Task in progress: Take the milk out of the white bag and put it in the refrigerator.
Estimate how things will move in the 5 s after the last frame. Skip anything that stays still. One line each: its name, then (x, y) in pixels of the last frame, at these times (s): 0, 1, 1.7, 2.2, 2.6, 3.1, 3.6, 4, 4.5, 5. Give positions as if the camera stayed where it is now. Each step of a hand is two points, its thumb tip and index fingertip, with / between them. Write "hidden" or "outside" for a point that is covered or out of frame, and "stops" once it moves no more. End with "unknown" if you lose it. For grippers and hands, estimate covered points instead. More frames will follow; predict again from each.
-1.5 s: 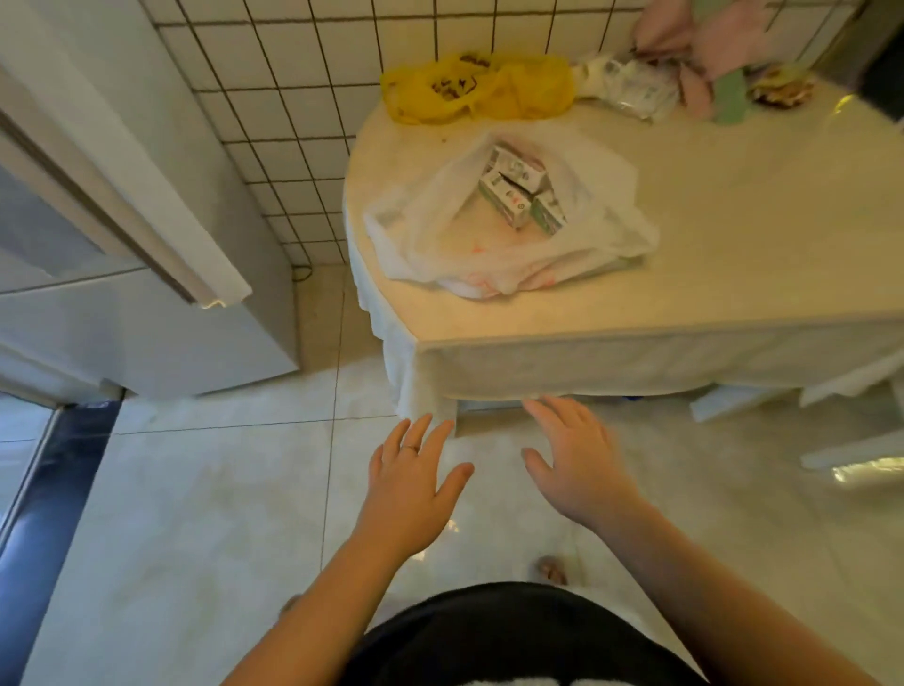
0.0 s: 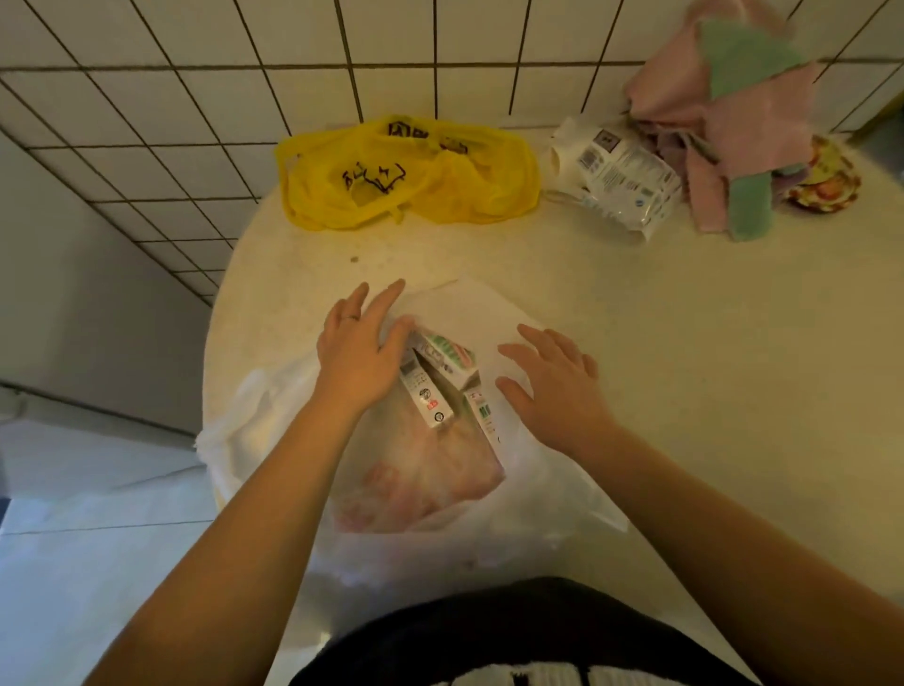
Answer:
white plastic bag: (417, 453) (454, 407) (448, 410) (445, 405) (445, 405) (445, 405) (445, 405) (445, 405) (445, 405) hidden
green and white milk carton: (425, 392) (425, 392) (425, 392) (419, 381) (417, 380) (417, 379) (387, 543) outside outside outside
green and white milk carton: (446, 356) (446, 356) (446, 356) (439, 337) (437, 337) (489, 326) (559, 520) outside outside outside
left hand: (402, 314)/(397, 281) (461, 266)/(431, 270) (405, 306)/(405, 296) (438, 394)/(401, 379) (450, 396)/(414, 401) (406, 408)/(399, 405) (342, 579)/(360, 568) outside outside unknown
right hand: (502, 377)/(500, 347) (540, 321)/(543, 326) (574, 362)/(563, 359) (436, 335)/(438, 292) (432, 355)/(440, 301) (465, 361)/(499, 330) (562, 545)/(586, 480) outside outside outside

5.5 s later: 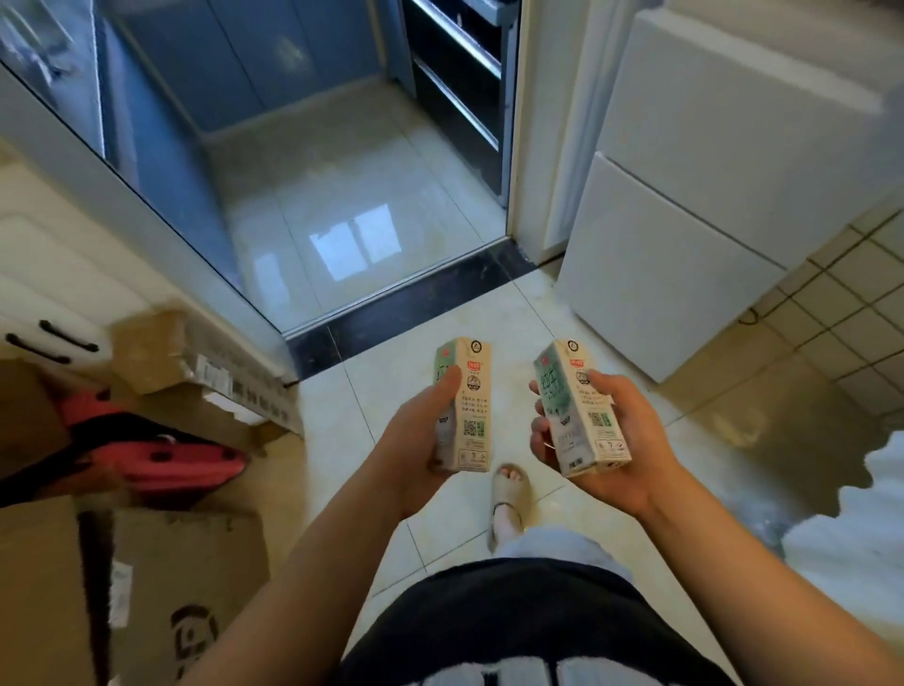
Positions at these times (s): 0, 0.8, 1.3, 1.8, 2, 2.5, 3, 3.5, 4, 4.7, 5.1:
green and white milk carton: (463, 405) (578, 174) (682, 7) outside outside outside outside outside outside outside outside
green and white milk carton: (579, 407) (634, 176) outside outside outside outside outside outside outside outside outside
left hand: (456, 376)/(482, 383) (585, 148)/(586, 149) outside outside outside outside outside outside outside outside outside
right hand: (578, 377)/(528, 384) (636, 148)/(630, 157) outside outside outside unknown

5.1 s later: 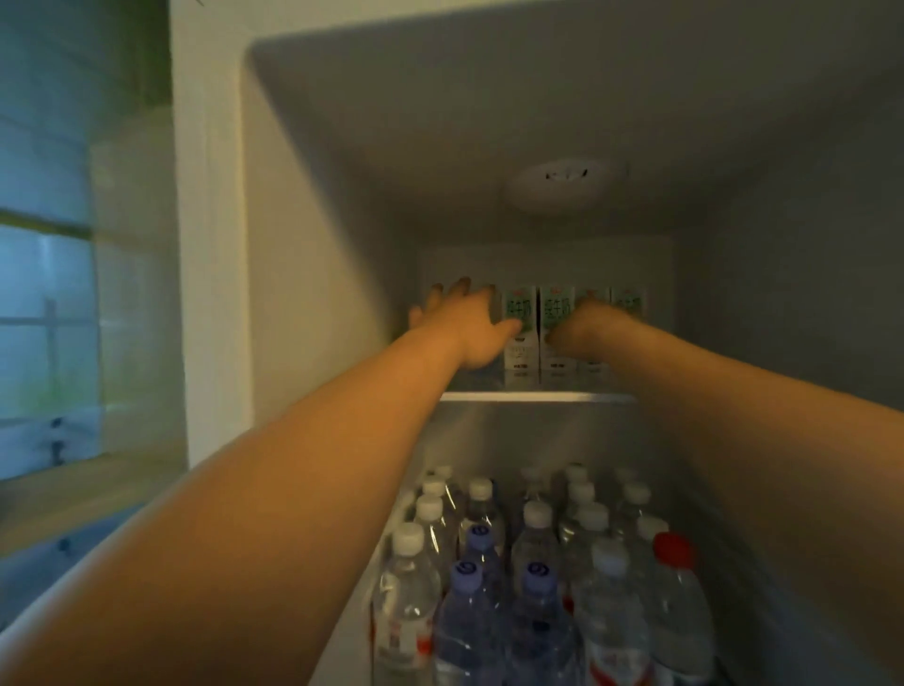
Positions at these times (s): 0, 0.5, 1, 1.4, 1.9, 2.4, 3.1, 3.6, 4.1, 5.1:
left hand: (519, 319)/(493, 282) (463, 458)/(450, 369) outside unknown
right hand: (539, 342)/(562, 329) (526, 435)/(563, 346) outside unknown

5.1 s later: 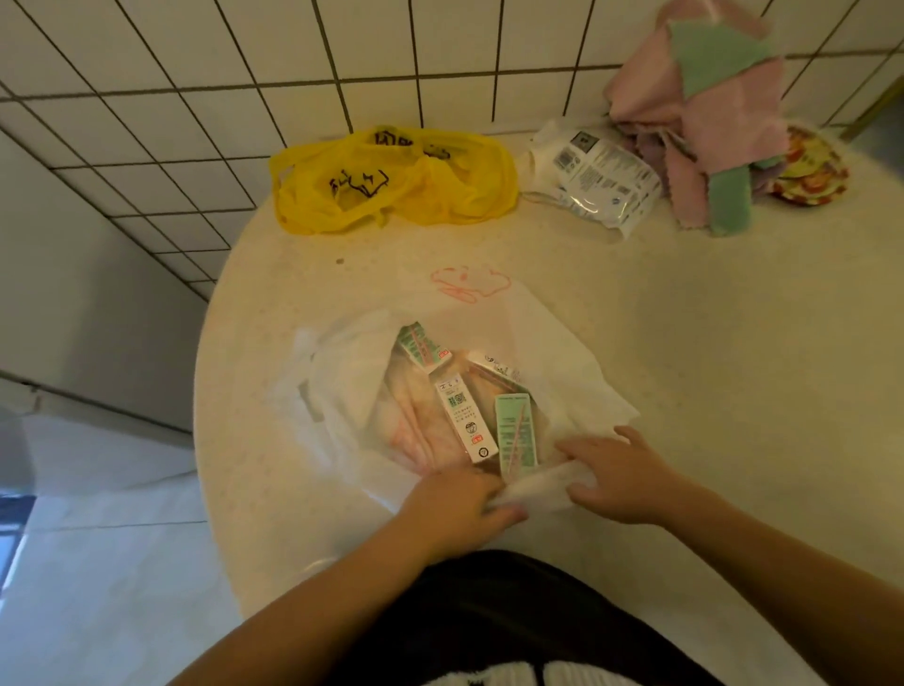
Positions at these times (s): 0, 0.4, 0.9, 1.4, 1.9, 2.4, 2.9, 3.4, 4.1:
green and white milk carton: (465, 417) (469, 424) (450, 433) (434, 428) (401, 436) (248, 653) outside outside outside
green and white milk carton: (517, 434) (510, 424) (492, 426) (505, 422) (530, 399) (387, 537) outside outside outside
left hand: (523, 508)/(500, 498) (459, 444)/(479, 400) (446, 452)/(439, 418) (415, 438)/(417, 409) (398, 444)/(382, 434) (233, 633)/(285, 574) outside outside outside
right hand: (561, 481)/(552, 442) (499, 437)/(524, 407) (487, 451)/(505, 407) (497, 446)/(518, 415) (535, 400)/(548, 369) (375, 495)/(352, 478) outside outside outside

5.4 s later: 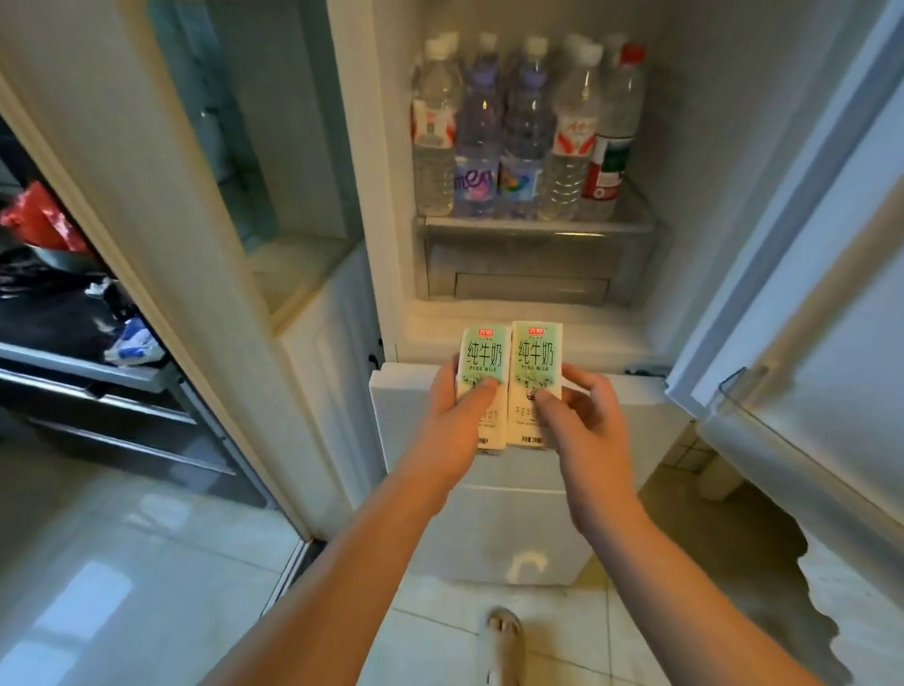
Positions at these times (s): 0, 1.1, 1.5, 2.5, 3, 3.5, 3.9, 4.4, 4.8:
green and white milk carton: (483, 386) outside outside outside outside outside outside outside outside
green and white milk carton: (534, 385) outside outside outside outside outside outside outside outside
left hand: (488, 377)/(484, 353) outside outside outside outside outside outside outside outside
right hand: (542, 392)/(551, 370) outside outside outside outside outside outside outside outside

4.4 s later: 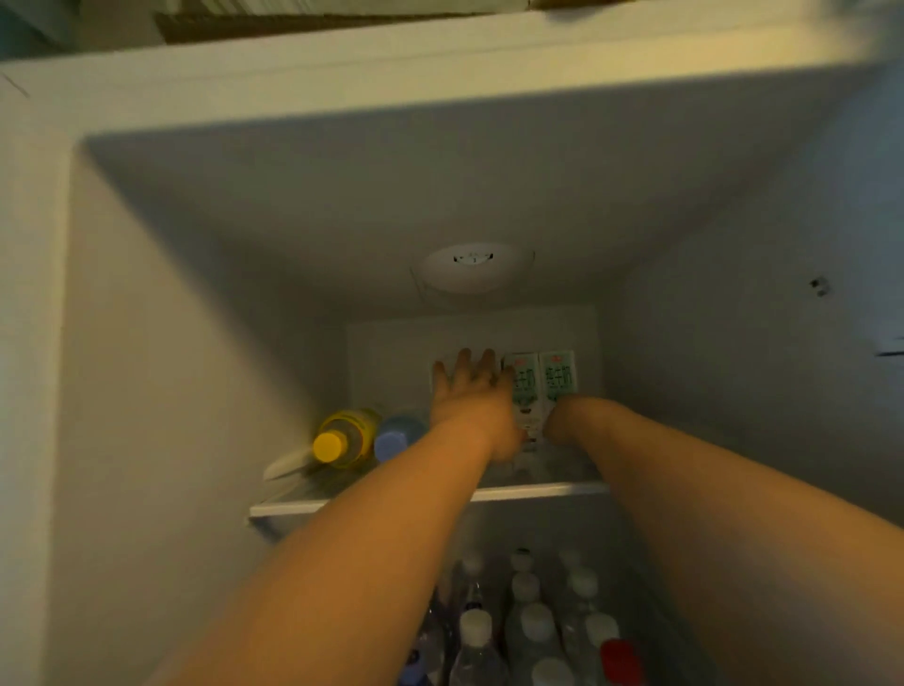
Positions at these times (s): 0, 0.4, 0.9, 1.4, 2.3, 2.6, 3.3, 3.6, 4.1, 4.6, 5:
left hand: (524, 432)/(508, 359) (476, 432)/(436, 365) outside/(255, 569) unknown
right hand: (550, 427)/(551, 417) (495, 419)/(530, 368) outside/(498, 539) unknown

